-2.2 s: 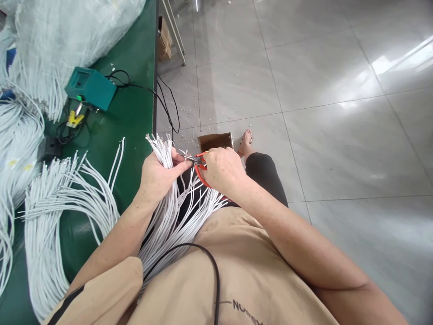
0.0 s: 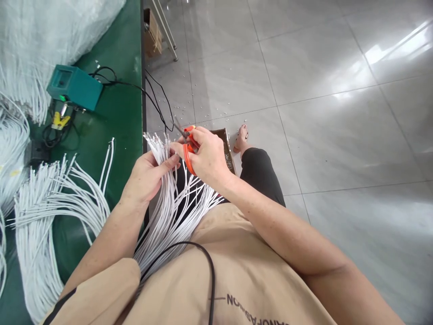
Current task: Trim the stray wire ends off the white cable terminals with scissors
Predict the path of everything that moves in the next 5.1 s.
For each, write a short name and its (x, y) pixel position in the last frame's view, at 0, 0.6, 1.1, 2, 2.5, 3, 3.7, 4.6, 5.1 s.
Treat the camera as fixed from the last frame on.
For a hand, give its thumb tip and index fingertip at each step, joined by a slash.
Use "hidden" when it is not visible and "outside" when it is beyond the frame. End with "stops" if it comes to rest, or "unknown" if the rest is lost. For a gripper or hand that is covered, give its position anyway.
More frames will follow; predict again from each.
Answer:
red-handled scissors: (187, 141) (195, 155) (192, 157) (198, 144) (199, 154) (211, 140) (196, 142) (192, 156) (191, 157)
left hand: (179, 156)/(177, 150) (181, 157)/(169, 152) (182, 158)/(171, 154) (182, 158)/(173, 159) (183, 159)/(169, 154) (181, 165)/(181, 152) (180, 152)/(177, 149) (182, 158)/(167, 152) (181, 158)/(171, 153)
right hand: (180, 142)/(184, 149) (194, 156)/(202, 163) (192, 161)/(202, 165) (181, 153)/(183, 157) (180, 152)/(190, 160) (196, 140)/(192, 138) (177, 144)/(180, 145) (189, 158)/(199, 165) (191, 159)/(201, 165)

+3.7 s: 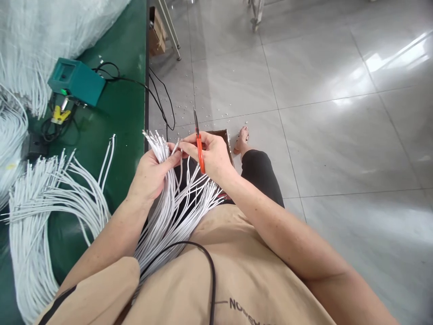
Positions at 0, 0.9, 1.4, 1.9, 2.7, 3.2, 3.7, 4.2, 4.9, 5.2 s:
red-handled scissors: (199, 142) (193, 156) (193, 157) (196, 160) (200, 149) (198, 148) (189, 136) (200, 138) (193, 153) (194, 154)
left hand: (182, 151)/(179, 148) (184, 157)/(169, 151) (183, 157)/(173, 151) (181, 154)/(171, 154) (186, 158)/(172, 154) (185, 157)/(174, 154) (180, 152)/(180, 146) (184, 156)/(177, 153) (181, 153)/(176, 148) (182, 153)/(177, 150)
right hand: (179, 143)/(183, 144) (190, 158)/(201, 165) (193, 159)/(202, 165) (193, 161)/(202, 167) (180, 154)/(189, 155) (181, 146)/(185, 152) (179, 137)/(182, 142) (173, 144)/(181, 150) (191, 155)/(199, 162) (194, 157)/(201, 162)

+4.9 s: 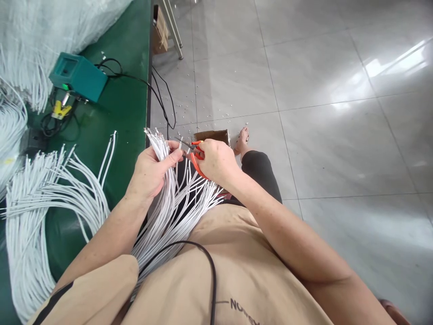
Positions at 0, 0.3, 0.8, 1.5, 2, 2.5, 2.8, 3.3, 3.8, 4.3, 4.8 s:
red-handled scissors: (195, 152) (196, 152) (196, 154) (204, 138) (209, 142) (205, 139) (203, 138) (206, 137) (202, 141) (204, 143) (198, 152)
right hand: (193, 154)/(200, 160) (196, 156)/(203, 161) (201, 158)/(205, 163) (186, 147)/(185, 145) (193, 148)/(187, 145) (185, 146)/(184, 145) (185, 146)/(184, 147) (190, 142)/(194, 149) (181, 144)/(185, 146) (191, 142)/(190, 143) (193, 154)/(203, 160)

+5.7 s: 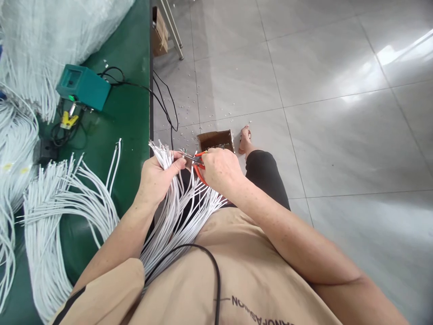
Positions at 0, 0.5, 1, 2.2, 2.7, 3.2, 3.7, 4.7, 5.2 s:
red-handled scissors: (198, 162) (199, 163) (202, 164) (211, 153) (211, 155) (204, 153) (209, 152) (210, 144) (212, 150)
bundle of white cables: (174, 208) (173, 209) (172, 218) (174, 224) (173, 222) (172, 220) (172, 217) (175, 214) (173, 212)
left hand: (185, 159)/(182, 157) (186, 159)/(182, 156) (186, 159)/(184, 156) (194, 166)/(190, 148) (191, 163)/(188, 147) (194, 165)/(188, 149) (191, 162)/(187, 146) (193, 158)/(195, 146) (189, 162)/(190, 149)
right hand: (200, 164)/(207, 171) (199, 165)/(207, 169) (196, 166)/(207, 170) (190, 162)/(192, 161) (191, 164)/(191, 163) (196, 162)/(194, 161) (191, 159)/(190, 159) (191, 152)/(196, 156) (190, 156)/(201, 167)

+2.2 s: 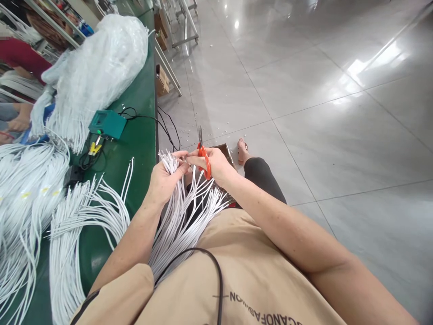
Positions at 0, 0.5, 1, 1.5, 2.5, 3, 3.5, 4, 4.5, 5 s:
red-handled scissors: (202, 153) (203, 154) (198, 154) (201, 152) (200, 146) (202, 150) (199, 154) (203, 153) (205, 158) (204, 166)
bundle of white cables: (177, 214) (177, 212) (176, 211) (176, 209) (178, 207) (176, 204) stops
right hand: (186, 160)/(189, 161) (188, 162)/(188, 162) (191, 161)/(191, 162) (187, 158)/(187, 160) (187, 154)/(191, 157) (186, 156)/(196, 164) (187, 158)/(192, 165) (186, 157)/(188, 162) (196, 159)/(201, 166) (208, 162)/(212, 168)

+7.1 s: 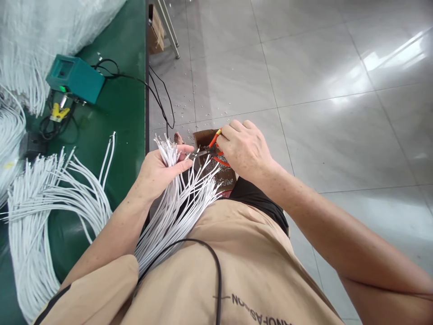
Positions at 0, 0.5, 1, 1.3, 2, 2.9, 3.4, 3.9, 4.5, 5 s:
red-handled scissors: (212, 151) (213, 151) (213, 158) (205, 162) (215, 152) (216, 155) (213, 153) (218, 152) (222, 149) (189, 162)
left hand: (194, 161)/(191, 149) (194, 162)/(191, 150) (194, 163)/(191, 152) (201, 167)/(199, 157) (198, 163)/(192, 153) (199, 163)/(194, 157) (198, 163)/(195, 154) (196, 159)/(193, 149) (190, 155)/(190, 149) (185, 153)/(186, 150)
right hand: (226, 138)/(222, 148) (226, 137)/(222, 148) (219, 155)/(222, 160) (212, 154)/(215, 161) (197, 157)/(197, 161) (196, 160)/(199, 164) (196, 160)/(199, 162) (200, 155)/(204, 159) (201, 148)/(203, 150) (182, 165)/(191, 170)

